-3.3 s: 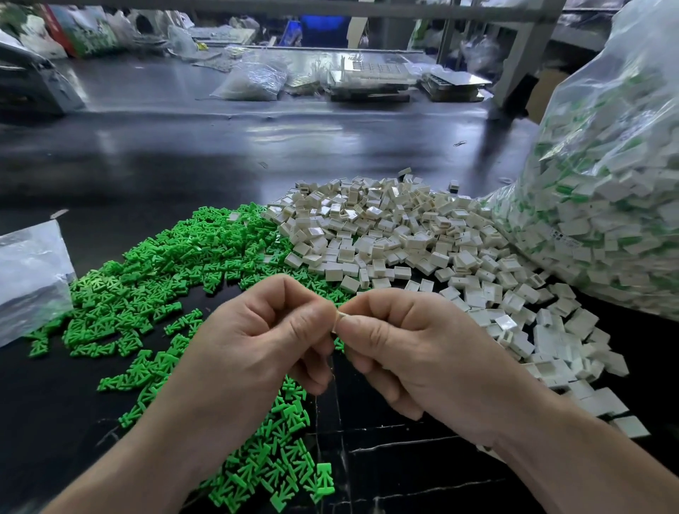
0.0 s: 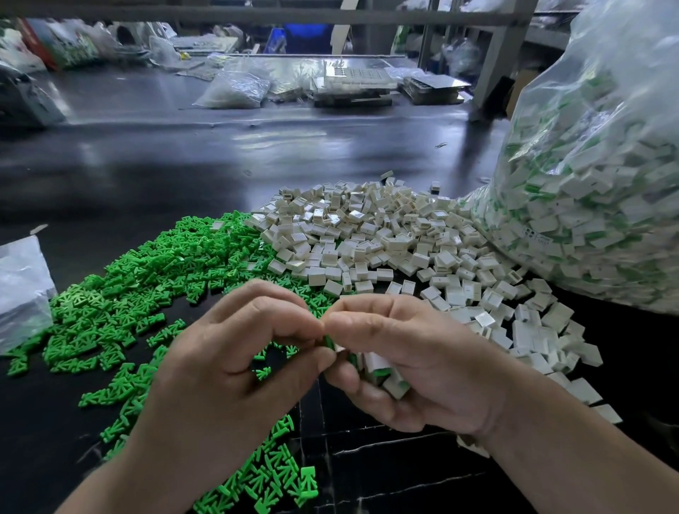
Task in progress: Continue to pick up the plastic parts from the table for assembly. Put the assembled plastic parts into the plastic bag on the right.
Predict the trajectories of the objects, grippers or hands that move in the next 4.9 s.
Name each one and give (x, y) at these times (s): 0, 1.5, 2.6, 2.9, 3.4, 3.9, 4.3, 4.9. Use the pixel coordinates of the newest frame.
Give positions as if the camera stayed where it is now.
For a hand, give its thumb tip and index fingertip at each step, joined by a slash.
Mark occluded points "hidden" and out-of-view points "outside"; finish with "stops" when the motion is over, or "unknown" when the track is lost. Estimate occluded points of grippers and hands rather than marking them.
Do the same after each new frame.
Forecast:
white plastic housing: hidden hidden (347, 299) (344, 276) (324, 314) (322, 304) (323, 306) (308, 310)
green plastic clip: hidden hidden hidden hidden hidden (310, 327) (304, 320) (294, 308)

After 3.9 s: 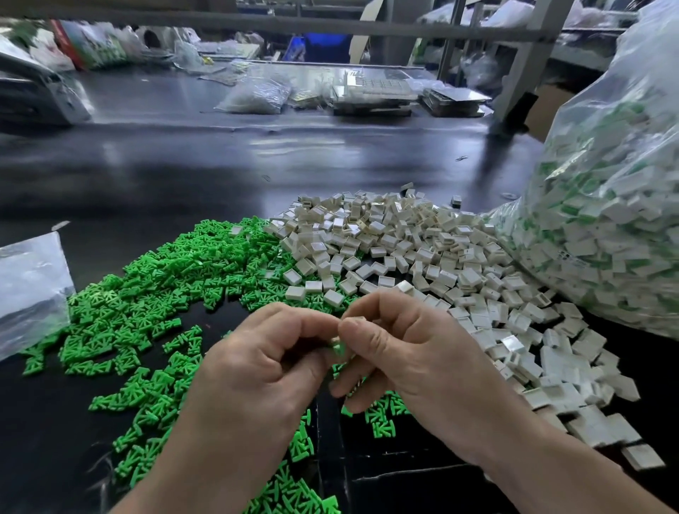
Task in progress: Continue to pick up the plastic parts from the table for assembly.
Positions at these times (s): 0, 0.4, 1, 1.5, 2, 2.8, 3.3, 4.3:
white plastic housing: (351, 322) (351, 325) (335, 328) (337, 342) (339, 345) (381, 330) (407, 322) (410, 362)
green plastic clip: (336, 346) (331, 338) (323, 326) (324, 342) hidden hidden (397, 317) hidden
left hand: (333, 355)/(354, 337) (325, 343)/(327, 326) (310, 326)/(316, 322) (329, 317)/(359, 318) (334, 338)/(361, 326) (335, 336)/(349, 330) (281, 308)/(298, 305) (321, 382)/(302, 371)
right hand: (344, 322)/(334, 331) (346, 335)/(326, 320) (333, 333)/(330, 351) (339, 341)/(323, 365) (342, 339)/(326, 359) (331, 335)/(313, 357) (412, 317)/(403, 297) (378, 319)/(356, 334)

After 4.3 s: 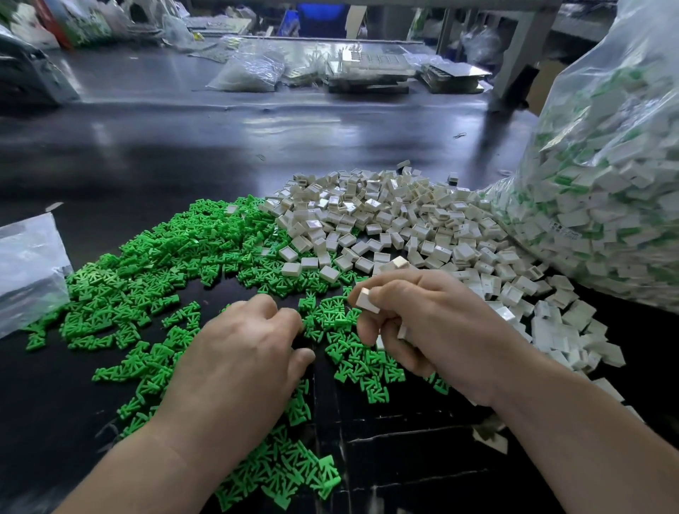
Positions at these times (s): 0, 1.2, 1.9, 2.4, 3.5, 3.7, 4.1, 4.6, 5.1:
white plastic housing: (403, 331) (405, 313) hidden hidden hidden hidden hidden hidden (402, 324)
white plastic housing: (368, 301) (370, 291) (343, 313) (333, 311) (336, 310) (335, 317) (328, 307) (359, 294) (389, 281)
green plastic clip: hidden (306, 288) hidden hidden (327, 307) (328, 315) (343, 304) (361, 290) (378, 278)
left hand: (317, 352)/(299, 342) (326, 307)/(312, 271) (314, 307)/(317, 279) (323, 300)/(305, 289) (329, 301)/(350, 281) (332, 308)/(353, 297) (326, 303)/(347, 285) (333, 308)/(342, 298) (319, 302)/(338, 293)
right hand: (372, 290)/(351, 305) (363, 285)/(381, 286) (333, 321)/(335, 317) (331, 310)/(328, 321) (341, 308)/(343, 336) (342, 311)/(339, 337) (335, 305)/(333, 341) (330, 306)/(335, 332) (375, 286)/(384, 302)

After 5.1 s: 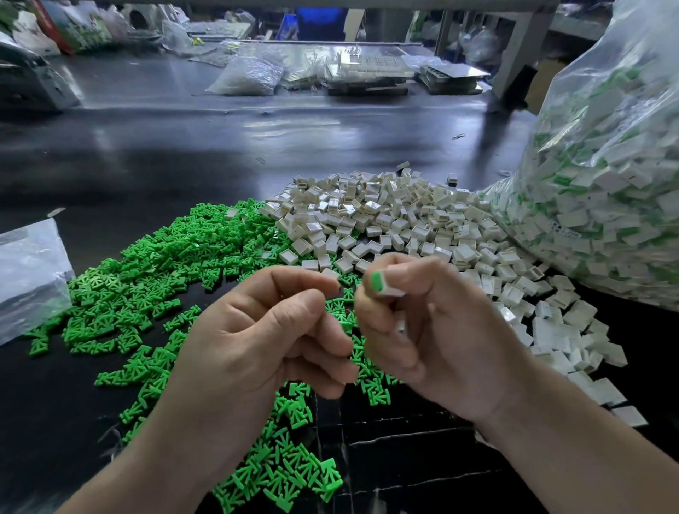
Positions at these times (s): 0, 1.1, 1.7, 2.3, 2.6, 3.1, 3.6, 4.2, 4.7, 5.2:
white plastic housing: hidden (362, 309) (359, 299) (348, 302) (341, 303) (337, 301) (339, 329) (334, 317) (311, 345) (326, 333)
green plastic clip: hidden hidden hidden (313, 300) (320, 293) (325, 303) (330, 332) (315, 341) (300, 349) (317, 335)
left hand: (318, 305)/(337, 296) (322, 340)/(324, 327) (321, 311)/(324, 284) (310, 298)/(311, 289) (312, 304)/(313, 296) (323, 300)/(322, 306) (321, 325)/(328, 341) (324, 318)/(323, 328) (275, 275)/(304, 307) (298, 271)/(341, 328)
right hand: (374, 289)/(383, 304) (365, 301)/(363, 289) (349, 310)/(337, 297) (347, 295)/(328, 280) (335, 316)/(332, 317) (332, 308)/(322, 319) (330, 334)/(338, 358) (325, 321)/(328, 345) (304, 351)/(311, 368) (261, 396)/(289, 430)

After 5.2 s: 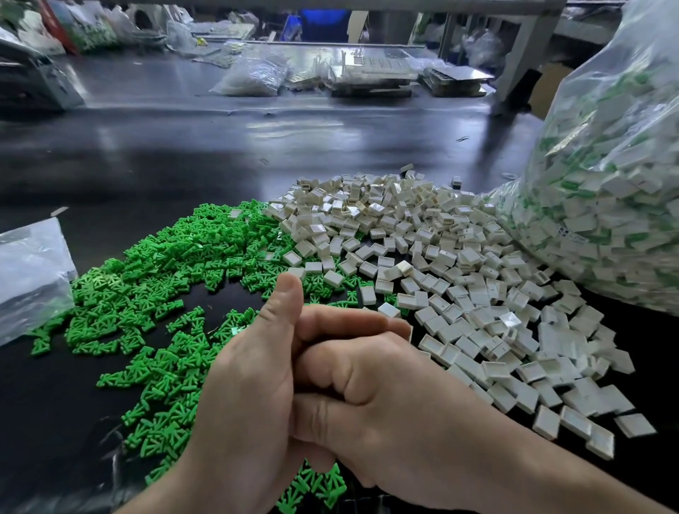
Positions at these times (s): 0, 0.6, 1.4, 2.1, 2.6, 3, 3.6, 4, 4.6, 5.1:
white plastic housing: hidden (406, 363) hidden hidden hidden hidden hidden hidden hidden (446, 339)
white plastic housing: (332, 337) (352, 323) hidden hidden hidden hidden hidden hidden hidden hidden
green plastic clip: (323, 339) (344, 322) hidden hidden hidden hidden hidden hidden hidden hidden
white plastic housing: hidden hidden (371, 316) (364, 299) (362, 304) (352, 309) (342, 314) (338, 317) (382, 301) (421, 287)
green plastic clip: hidden hidden hidden hidden hidden (339, 310) (333, 315) (352, 308) (384, 295) (414, 283)
left hand: (306, 274)/(346, 331) (348, 335)/(353, 306) (333, 357)/(310, 346) (339, 323)/(334, 314) (337, 313)/(327, 290) (329, 313)/(334, 296) (326, 305)/(341, 296) (336, 298)/(358, 302) (272, 257)/(347, 336) (313, 284)/(339, 295)
right hand: (266, 401)/(296, 436) (350, 327)/(350, 348) (378, 305)/(385, 291) (369, 299)/(361, 291) (347, 324)/(355, 319) (344, 319)/(331, 322) (345, 309)/(336, 334) (340, 311)/(350, 342) (281, 380)/(272, 396) (414, 276)/(402, 287)

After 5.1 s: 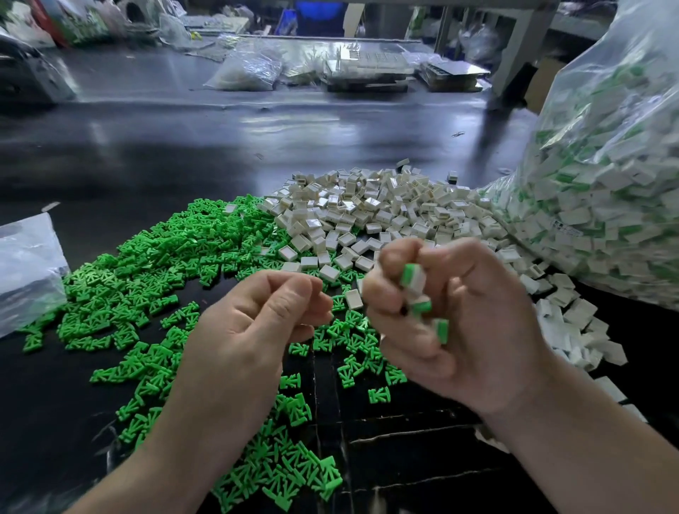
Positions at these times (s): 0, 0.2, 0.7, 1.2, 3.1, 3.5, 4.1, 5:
white plastic housing: (439, 331) (463, 307) hidden hidden hidden hidden hidden (463, 297)
white plastic housing: (418, 306) (447, 287) hidden hidden hidden hidden hidden hidden
green plastic clip: (421, 306) (449, 288) hidden hidden hidden hidden hidden hidden
white plastic housing: (415, 279) (452, 267) hidden hidden hidden hidden hidden hidden
green plastic clip: (407, 274) (450, 262) hidden hidden hidden hidden hidden hidden
white plastic housing: (383, 321) (383, 321) (380, 319) (368, 302) (328, 306) (321, 315) (308, 331) (429, 256)
green plastic clip: hidden hidden hidden (344, 314) hidden hidden (299, 332) (421, 264)
left hand: (307, 277)/(334, 288) (344, 320)/(336, 314) (351, 389)/(337, 374) (344, 313)/(342, 312) (325, 288)/(322, 314) (287, 270)/(361, 322) (304, 264)/(349, 293) (342, 321)/(321, 282)
right hand: (408, 268)/(396, 279) (429, 230)/(437, 268) (373, 309)/(376, 310) (367, 292)/(370, 297) (332, 300)/(333, 330) (273, 368)/(280, 408) (307, 325)/(317, 351) (418, 255)/(419, 244)

